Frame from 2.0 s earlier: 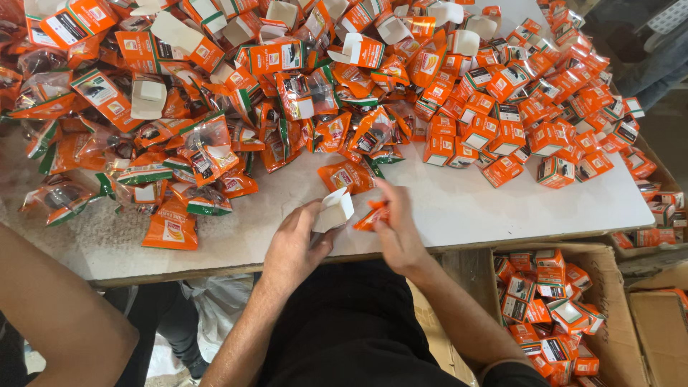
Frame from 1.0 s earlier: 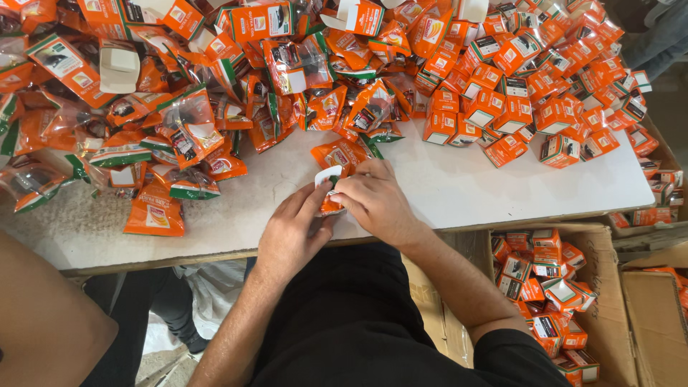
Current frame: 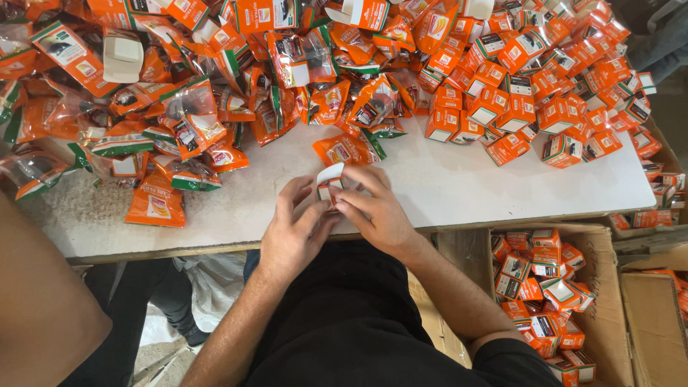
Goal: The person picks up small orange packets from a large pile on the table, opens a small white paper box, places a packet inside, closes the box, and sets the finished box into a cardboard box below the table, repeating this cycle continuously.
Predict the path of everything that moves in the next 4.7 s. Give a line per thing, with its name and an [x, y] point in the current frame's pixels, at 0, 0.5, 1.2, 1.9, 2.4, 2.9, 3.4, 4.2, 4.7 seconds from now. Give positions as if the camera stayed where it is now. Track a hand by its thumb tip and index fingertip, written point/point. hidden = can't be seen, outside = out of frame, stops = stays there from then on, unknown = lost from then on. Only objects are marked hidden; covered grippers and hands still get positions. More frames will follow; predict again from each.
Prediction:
small orange and white paper box: [330, 187] [335, 201] [441, 145] [455, 86] stops
small orange plastic packet: [347, 149] [347, 149] [347, 149] [336, 159] [333, 227] [377, 209] [358, 202] [381, 203] [330, 185]
small orange and white paper box: [264, 14] [264, 14] [264, 14] [264, 14] [259, 5] [327, 208] [330, 203] [329, 187] [322, 190]
orange plastic packet with logo: [157, 203] [157, 203] [177, 203] [162, 190] [145, 212] stops
left hand: [335, 219]/[325, 200] [333, 220]/[314, 193] [210, 203]/[173, 178] [188, 193]/[174, 155] [265, 19]/[250, 9] [301, 214]/[327, 204] [310, 228]/[321, 213] [330, 209]/[318, 175] [329, 217]/[320, 167]
right hand: [340, 209]/[334, 192] [338, 212]/[335, 193] [437, 161]/[447, 149] [333, 188]/[335, 151] [327, 249]/[335, 222] [374, 182]/[360, 163] [341, 193]/[334, 174] [377, 204]/[377, 174] [344, 204]/[328, 193]

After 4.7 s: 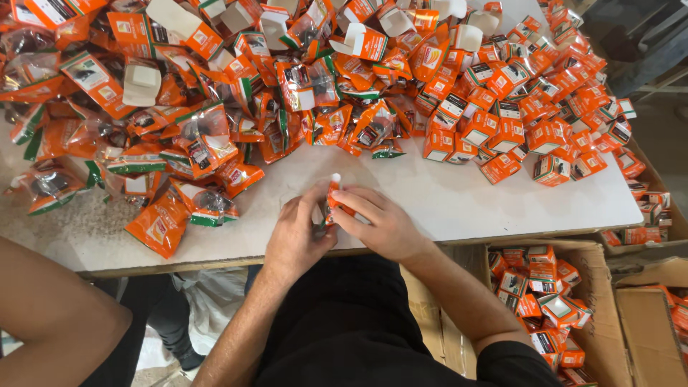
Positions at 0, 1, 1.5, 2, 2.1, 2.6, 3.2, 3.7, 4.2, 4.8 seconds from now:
small orange and white paper box: [326, 206] [333, 200] [335, 208] [335, 212] [334, 212] [423, 183] [436, 165] stops
small orange plastic packet: [209, 140] [209, 140] [209, 140] [209, 140] [209, 140] [208, 131] [341, 211] [376, 225] [377, 209] [391, 212]
small orange and white paper box: [365, 42] [365, 42] [365, 42] [365, 42] [365, 42] [365, 42] [365, 42] [367, 40] [353, 219] [350, 215]
left hand: [332, 232]/[325, 184] [333, 229]/[333, 208] [339, 229]/[330, 215] [336, 229]/[321, 207] [335, 230]/[326, 213] [237, 177]/[218, 153] [331, 174]/[333, 166] [373, 46]/[372, 20] [338, 237]/[343, 228] [348, 236]/[337, 217]
right hand: [348, 219]/[333, 209] [341, 213]/[335, 195] [344, 216]/[341, 203] [340, 223]/[334, 205] [339, 225]/[332, 209] [423, 196]/[427, 178] [348, 242]/[341, 202] [374, 225]/[360, 207] [360, 208]/[368, 192] [364, 206]/[360, 191]

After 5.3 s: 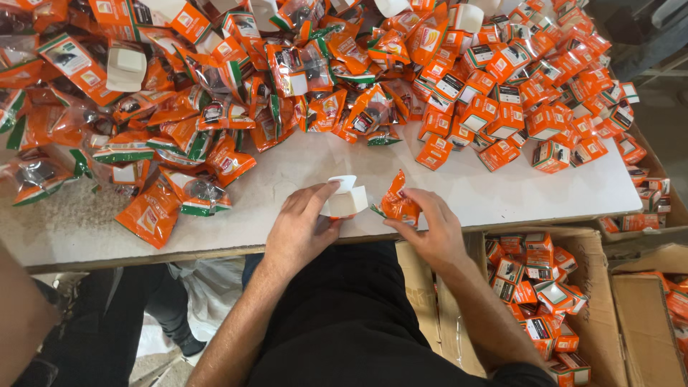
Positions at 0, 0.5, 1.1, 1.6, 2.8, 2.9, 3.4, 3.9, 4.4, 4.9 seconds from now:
small orange plastic packet: [399, 203] [347, 208] [340, 204] [351, 200] hidden hidden hidden hidden hidden hidden
small orange and white paper box: [344, 201] [348, 202] [344, 198] [355, 201] [343, 212] [345, 210] [343, 211] [345, 213] [443, 108] [445, 110]
left hand: [335, 224]/[334, 182] [337, 229]/[340, 195] [342, 227]/[335, 194] [339, 229]/[349, 205] [335, 226]/[325, 206] [340, 227]/[327, 203] [338, 233]/[337, 222] [340, 240]/[339, 226] [239, 191]/[229, 165] [202, 94]/[193, 81]
right hand: [387, 221]/[405, 186] [359, 207]/[347, 195] [351, 220]/[347, 198] [361, 229]/[359, 204] [350, 235]/[341, 211] [349, 221]/[345, 202] [350, 229]/[342, 210] [352, 231]/[344, 216] [445, 122]/[447, 110] [248, 190]/[224, 170]

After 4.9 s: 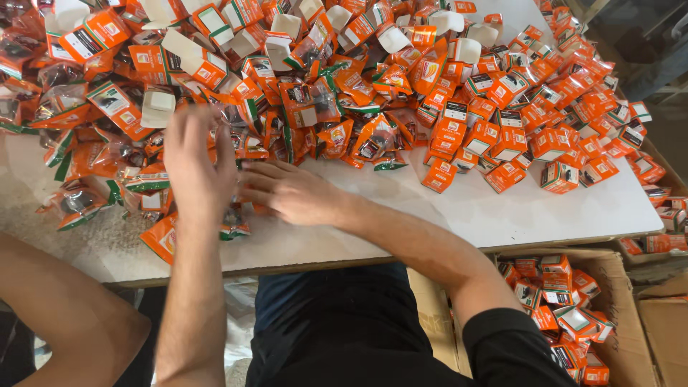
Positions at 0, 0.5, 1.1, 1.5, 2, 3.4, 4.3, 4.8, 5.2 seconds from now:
small orange plastic packet: [245, 196] [303, 213] [375, 236] [369, 233] [364, 218] [344, 225] hidden hidden hidden
small orange and white paper box: [233, 90] [245, 59] [346, 231] [341, 232] [340, 219] [341, 222] [343, 229] [453, 192] [471, 173]
left hand: [221, 129]/[215, 118] [262, 88]/[255, 72] [326, 261]/[336, 241] [343, 263]/[329, 244] [343, 243]/[331, 203] [345, 245]/[335, 230] [343, 245]/[332, 241] [249, 196]/[232, 163] [239, 156]/[242, 153]
right hand: [261, 214]/[239, 196] [350, 236]/[335, 222] [355, 237]/[358, 215] [355, 220]/[355, 214] [360, 237]/[371, 208] [352, 241]/[347, 228] [347, 250]/[343, 232] [448, 207]/[461, 190] [458, 195]/[457, 183]

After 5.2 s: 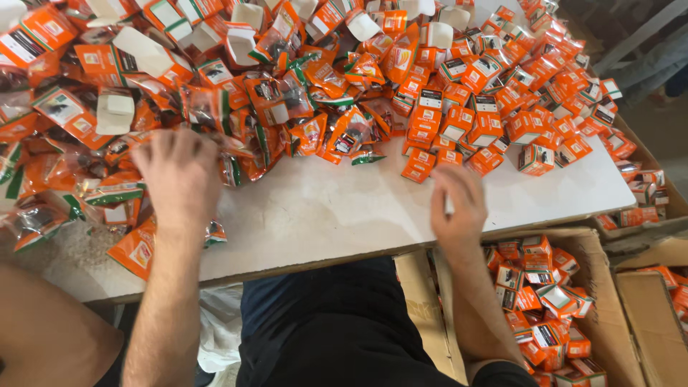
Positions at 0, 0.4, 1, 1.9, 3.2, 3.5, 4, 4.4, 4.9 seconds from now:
small orange plastic packet: [199, 148] [310, 197] hidden hidden [317, 226] [315, 228] [321, 227] hidden hidden
small orange and white paper box: [159, 60] [159, 60] [242, 151] [316, 230] [314, 221] [313, 221] [318, 222] [315, 223] [321, 230]
left hand: [206, 160]/[209, 156] [218, 123]/[215, 117] [263, 180]/[235, 161] [313, 258]/[296, 245] [320, 247]/[310, 217] [318, 248]/[306, 224] [321, 244]/[316, 226] [317, 249]/[316, 233] [322, 246]/[305, 227]
right hand: [436, 186]/[434, 174] [307, 232]/[302, 191] [318, 245]/[298, 228] [330, 211]/[328, 195] [325, 225]/[320, 213] [323, 236]/[317, 216] [336, 228]/[337, 204] [326, 234]/[319, 218] [325, 239]/[320, 221]

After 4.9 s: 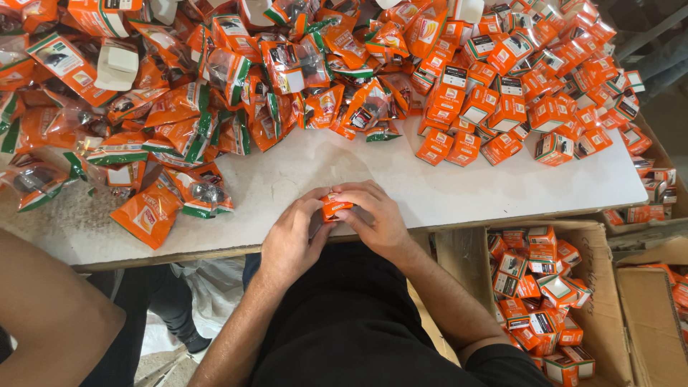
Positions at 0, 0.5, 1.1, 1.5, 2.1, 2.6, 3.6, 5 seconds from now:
small orange and white paper box: [335, 206] [341, 206] [473, 133] stops
small orange plastic packet: [201, 191] [201, 191] [358, 186] [367, 195] [382, 208] [352, 215] [330, 203] hidden
small orange and white paper box: [233, 34] [233, 34] [233, 34] [233, 30] [321, 160] [329, 215] [329, 193] [329, 196]
left hand: [333, 223]/[318, 202] [315, 221]/[314, 204] [335, 207]/[341, 184] [234, 44]/[243, 14] [294, 154]/[297, 146] [314, 207]/[308, 187] [328, 224]/[322, 186] [328, 225]/[325, 207]
right hand: [337, 216]/[334, 198] [351, 222]/[344, 206] [379, 207]/[380, 171] [350, 204]/[358, 199] [359, 204]/[369, 180] [330, 220]/[346, 191] [325, 214]/[335, 197] [337, 210]/[340, 196]

